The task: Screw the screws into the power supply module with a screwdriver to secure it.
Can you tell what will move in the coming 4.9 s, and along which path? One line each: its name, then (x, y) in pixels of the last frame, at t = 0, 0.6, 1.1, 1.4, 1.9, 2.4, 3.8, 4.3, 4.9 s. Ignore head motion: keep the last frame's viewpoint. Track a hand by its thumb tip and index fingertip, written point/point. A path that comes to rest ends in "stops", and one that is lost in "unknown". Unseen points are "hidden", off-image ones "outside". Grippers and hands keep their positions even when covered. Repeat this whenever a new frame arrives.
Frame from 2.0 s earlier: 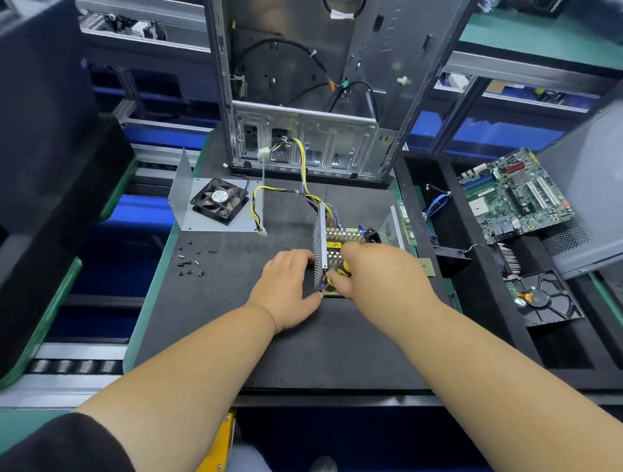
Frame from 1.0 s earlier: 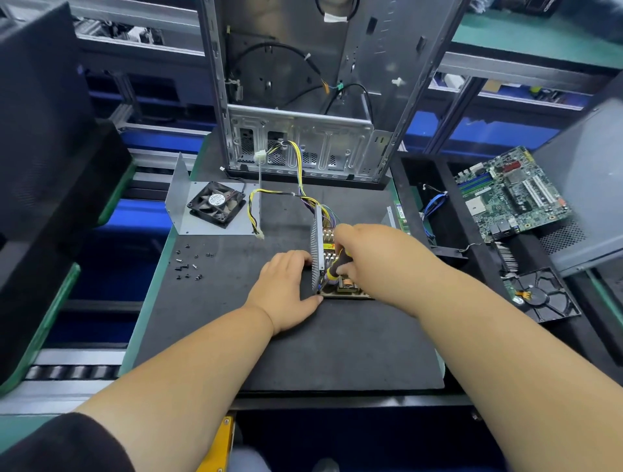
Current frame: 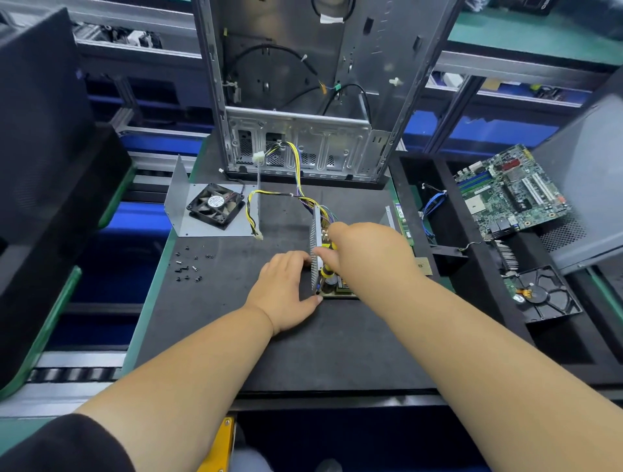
yellow and black screwdriver: (328, 263) (331, 261) (337, 266) (340, 263) (339, 270) (338, 272) (331, 272) (332, 268) (338, 263)
right hand: (316, 243)/(338, 244) (337, 259)/(334, 246) (336, 233)/(363, 250) (326, 253)/(346, 253) (338, 259)/(342, 257) (336, 261)/(339, 258) (334, 255)/(345, 250) (326, 262)/(336, 252) (330, 251)/(345, 244)

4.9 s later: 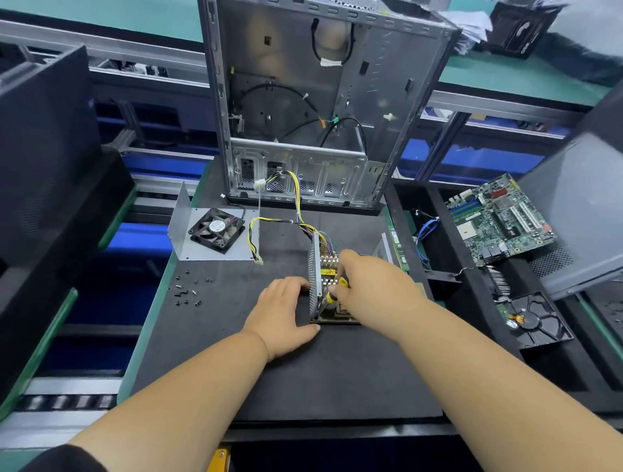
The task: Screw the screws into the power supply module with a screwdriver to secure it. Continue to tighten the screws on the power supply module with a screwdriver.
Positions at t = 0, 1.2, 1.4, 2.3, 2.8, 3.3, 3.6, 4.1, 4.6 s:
yellow and black screwdriver: (336, 290) (409, 235) (397, 214) (347, 217) (387, 248) (399, 251) (428, 263) (444, 276) (405, 258)
open power supply module: (345, 280) (354, 288) (352, 286) (344, 312) (350, 316) (355, 312) (371, 302) (376, 295) (369, 295)
left hand: (318, 325)/(310, 287) (330, 263)/(306, 249) (320, 275)/(317, 249) (323, 274)/(349, 260) (348, 258)/(328, 240) (312, 274)/(294, 297) (332, 295)/(322, 304) (342, 282)/(316, 266) (335, 275)/(323, 258)
right hand: (329, 278)/(343, 271) (403, 253)/(401, 246) (393, 228)/(395, 232) (337, 233)/(338, 233) (361, 272)/(375, 266) (369, 269)/(397, 266) (395, 274)/(421, 278) (420, 283)/(449, 288) (396, 270)/(416, 268)

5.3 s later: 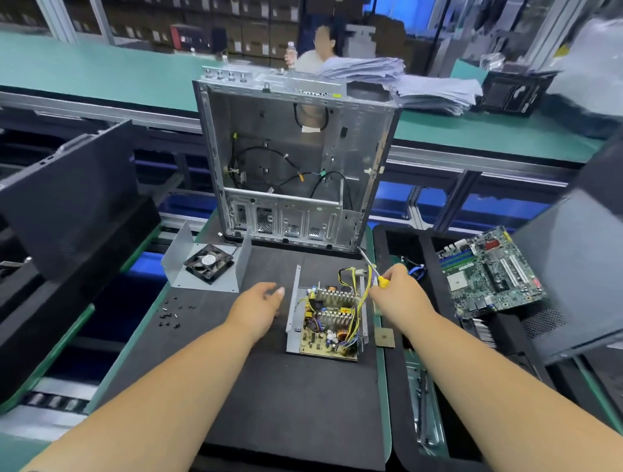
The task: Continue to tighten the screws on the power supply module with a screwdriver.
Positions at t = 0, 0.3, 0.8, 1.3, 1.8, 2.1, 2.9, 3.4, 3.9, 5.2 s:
yellow and black screwdriver: (382, 280) (319, 262) (234, 263) (229, 260) (221, 250) (223, 248) (259, 257) (327, 287) (343, 319) (314, 312)
small screw: hidden hidden hidden hidden (198, 259) (205, 256) (230, 273) (288, 301) hidden hidden
left hand: (281, 290)/(276, 285) (224, 313)/(229, 300) (176, 309)/(179, 295) (190, 299)/(192, 299) (193, 264)/(193, 257) (201, 256)/(207, 254) (227, 277)/(231, 274) (284, 299)/(294, 294) (291, 356)/(290, 321) (300, 349)/(290, 316)
right hand: (374, 287)/(384, 282) (321, 272)/(322, 258) (241, 267)/(236, 260) (236, 260)/(233, 257) (230, 247)/(233, 246) (233, 244)/(235, 244) (271, 246)/(274, 245) (338, 277)/(344, 278) (349, 313)/(353, 305) (308, 315)/(312, 307)

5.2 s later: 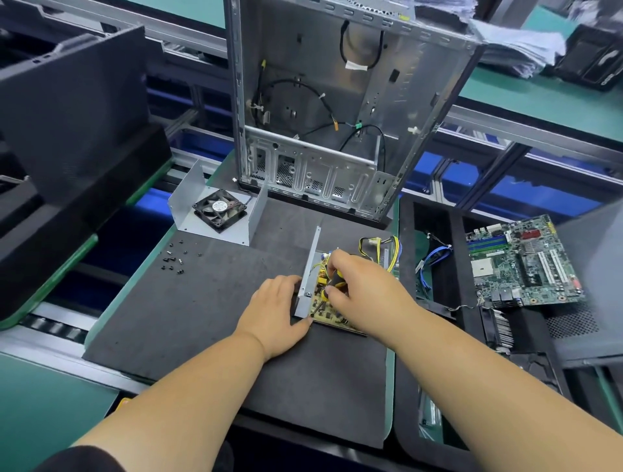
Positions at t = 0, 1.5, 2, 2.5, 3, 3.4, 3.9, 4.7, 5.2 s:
yellow and black screwdriver: (333, 281) (331, 269) (324, 270) (328, 271) (329, 268) (326, 268) (327, 267) (330, 272) (332, 273)
right hand: (326, 283)/(331, 275) (313, 265)/(334, 257) (320, 264)/(330, 255) (319, 270)/(323, 258) (325, 270)/(336, 263) (324, 266)/(336, 265) (319, 263)/(335, 271) (328, 263)/(346, 279) (321, 269)/(348, 270)

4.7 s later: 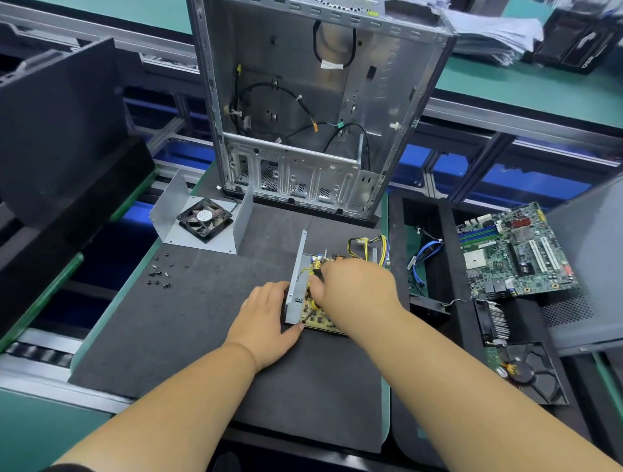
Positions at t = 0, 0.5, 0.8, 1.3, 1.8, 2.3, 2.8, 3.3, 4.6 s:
yellow and black screwdriver: (315, 278) (318, 280) (316, 277) (315, 282) (312, 286) (318, 280) (348, 291) (329, 250) (241, 200)
left hand: (301, 322)/(293, 288) (301, 322)/(294, 288) (301, 322)/(294, 286) (298, 320)/(294, 286) (297, 318)/(293, 291) (297, 318)/(293, 288) (299, 315)/(292, 284) (284, 318)/(276, 273) (209, 223)/(209, 220)
right hand: (313, 270)/(332, 284) (306, 276)/(334, 276) (313, 269)/(332, 277) (310, 278)/(301, 258) (308, 286)/(320, 282) (309, 281)/(328, 278) (341, 286)/(356, 288) (330, 247)/(340, 250) (255, 193)/(255, 196)

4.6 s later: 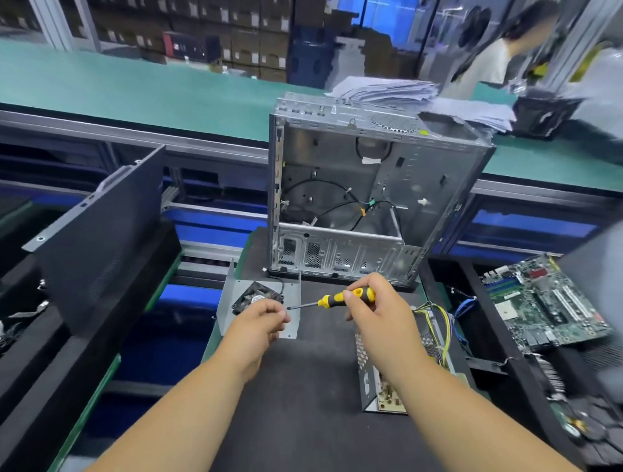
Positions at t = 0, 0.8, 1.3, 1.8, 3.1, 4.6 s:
yellow and black screwdriver: (336, 300) (480, 332) (575, 390) (555, 421) (481, 406) (467, 404)
small screw: (288, 308) (390, 330) (459, 372) (456, 405) hidden hidden
left hand: (283, 317)/(286, 315) (385, 333)/(393, 330) (451, 376)/(465, 374) (452, 420)/(459, 390) (436, 416)/(423, 362) (432, 417)/(422, 362)
right hand: (348, 292)/(349, 296) (498, 324)/(500, 330) (594, 376)/(604, 389) (574, 410)/(578, 419) (476, 403)/(487, 399) (463, 380)/(473, 377)

